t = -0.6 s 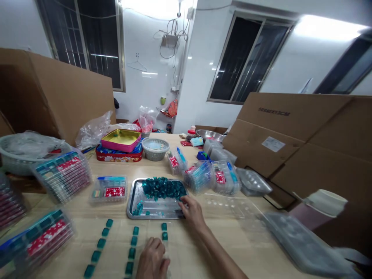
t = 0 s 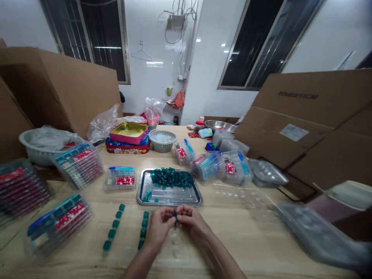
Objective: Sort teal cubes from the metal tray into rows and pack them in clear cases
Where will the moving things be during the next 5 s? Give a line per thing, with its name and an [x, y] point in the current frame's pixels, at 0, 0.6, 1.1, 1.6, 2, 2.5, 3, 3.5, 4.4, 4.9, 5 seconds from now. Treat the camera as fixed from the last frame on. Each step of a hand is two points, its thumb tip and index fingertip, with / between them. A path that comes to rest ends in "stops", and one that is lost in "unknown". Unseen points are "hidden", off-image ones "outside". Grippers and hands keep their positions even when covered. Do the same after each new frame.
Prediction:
teal cube: [175, 215] [178, 229] stops
teal cube: hidden hidden hidden [177, 205] [176, 223] [177, 227] [178, 232] [175, 231] [195, 220] [181, 239] [182, 241]
teal cube: hidden hidden hidden hidden [173, 225] [170, 227] [170, 230] [170, 233] [166, 242] hidden hidden
left hand: [177, 218]/[174, 212] [171, 228]/[175, 229] [172, 229]/[176, 226] [172, 213]/[171, 206] [174, 224]/[170, 221] [172, 230]/[173, 228] [179, 235]/[174, 231] [176, 235]/[172, 231] [167, 242]/[170, 235] [181, 243]/[176, 240] [182, 245]/[177, 240]
right hand: [177, 218]/[178, 214] [181, 231]/[179, 234] [187, 187]/[183, 185] [179, 207]/[179, 204] [177, 225]/[176, 223] [177, 231]/[178, 220] [179, 231]/[181, 228] [177, 230]/[178, 226] [194, 218]/[193, 215] [181, 242]/[180, 231] [181, 246]/[180, 235]

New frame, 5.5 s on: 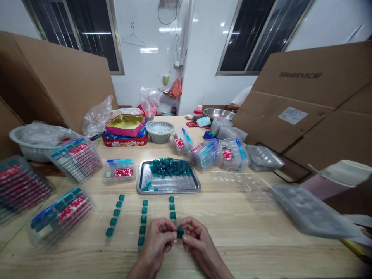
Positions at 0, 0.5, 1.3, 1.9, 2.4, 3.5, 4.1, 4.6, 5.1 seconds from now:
teal cube: [180, 231] [174, 223] hidden hidden [179, 224] [179, 224] [179, 224] hidden hidden
teal cube: hidden hidden [166, 226] [175, 222] [179, 226] [182, 231] [186, 240] hidden hidden
clear plastic case lid: [173, 217] [173, 217] [173, 217] [173, 217] [173, 217] [173, 217] [176, 227] [139, 204] [112, 187]
left hand: [179, 234]/[175, 231] [167, 223]/[172, 222] [160, 200]/[170, 200] [177, 220]/[173, 217] [178, 229]/[175, 223] [180, 234]/[186, 232] [189, 252]/[188, 244] unknown
right hand: [182, 238]/[182, 227] [179, 223]/[178, 221] [171, 231]/[167, 227] [176, 224]/[174, 217] [180, 225]/[181, 223] [188, 229]/[185, 236] [188, 235]/[183, 238] unknown

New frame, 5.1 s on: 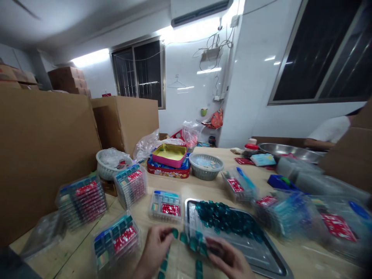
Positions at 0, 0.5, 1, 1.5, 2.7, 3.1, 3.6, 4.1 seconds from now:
clear plastic case lid: [189, 243] [167, 202] [160, 200] [114, 237] [113, 231] [113, 231] [113, 231] hidden
clear plastic case lid: [164, 263] [164, 263] [164, 263] [164, 263] [149, 261] [167, 202] [168, 202] [122, 219]
clear case with pen and red dice: [166, 205] [166, 205] [161, 203] [115, 241] [116, 235] [116, 235] [116, 235] hidden
clear case with pen and red dice: hidden hidden hidden [166, 206] [166, 206] [166, 206] [168, 204] [123, 222]
left hand: [174, 231]/[175, 230] [154, 196]/[153, 194] [143, 195]/[142, 193] [94, 241]/[85, 236] outside/[138, 266] [155, 196]/[154, 195] [155, 194]/[153, 195] [107, 217]/[101, 214]

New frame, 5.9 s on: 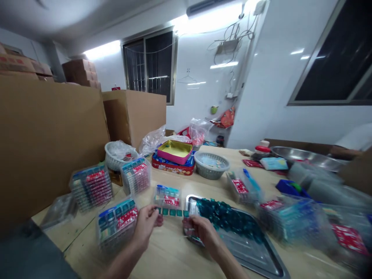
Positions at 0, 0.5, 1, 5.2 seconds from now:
clear plastic case lid: [173, 215] [172, 193] [170, 191] hidden
left hand: [161, 205]/[160, 208] [162, 186]/[157, 187] [164, 182]/[157, 185] unknown
right hand: [190, 218]/[185, 222] [182, 193]/[184, 200] [181, 194]/[182, 200] unknown

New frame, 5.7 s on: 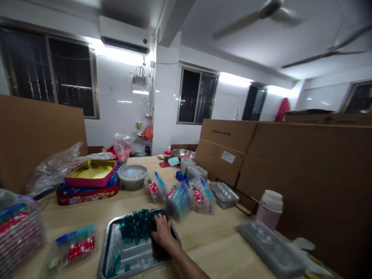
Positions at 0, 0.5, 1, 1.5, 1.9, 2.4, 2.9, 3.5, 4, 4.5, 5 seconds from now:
teal cube: hidden hidden hidden hidden hidden hidden [130, 263] outside outside stops
right hand: [157, 234]/[153, 220] [161, 235]/[159, 236] [150, 246]/[148, 240] outside/[130, 276] outside outside [131, 267]/[130, 262] outside outside [141, 253]/[141, 253] [142, 255]/[139, 252]

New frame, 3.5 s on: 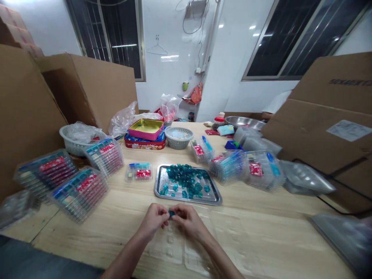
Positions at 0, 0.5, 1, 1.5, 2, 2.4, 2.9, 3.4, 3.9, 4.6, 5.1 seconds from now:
teal cube: hidden hidden hidden [185, 192] [183, 194] [175, 201] [172, 206] [171, 207] [171, 218] [169, 226] [170, 226]
left hand: [174, 212]/[169, 218] [170, 213]/[170, 218] [169, 216]/[171, 218] [173, 208]/[174, 210] [170, 206]/[171, 208] [175, 204]/[174, 202] [171, 209]/[170, 206] [170, 210]/[170, 209] [174, 220]/[168, 218] [168, 223]/[167, 220] [166, 222]/[171, 231]
right hand: [171, 218]/[169, 213] [172, 220]/[171, 223] [186, 192]/[185, 192] [186, 193]/[183, 191] [187, 193]/[183, 192] [178, 203]/[178, 201] [174, 208]/[174, 205] [172, 208]/[174, 206] [170, 223]/[170, 215] [174, 225]/[172, 224] [177, 220]/[173, 222]

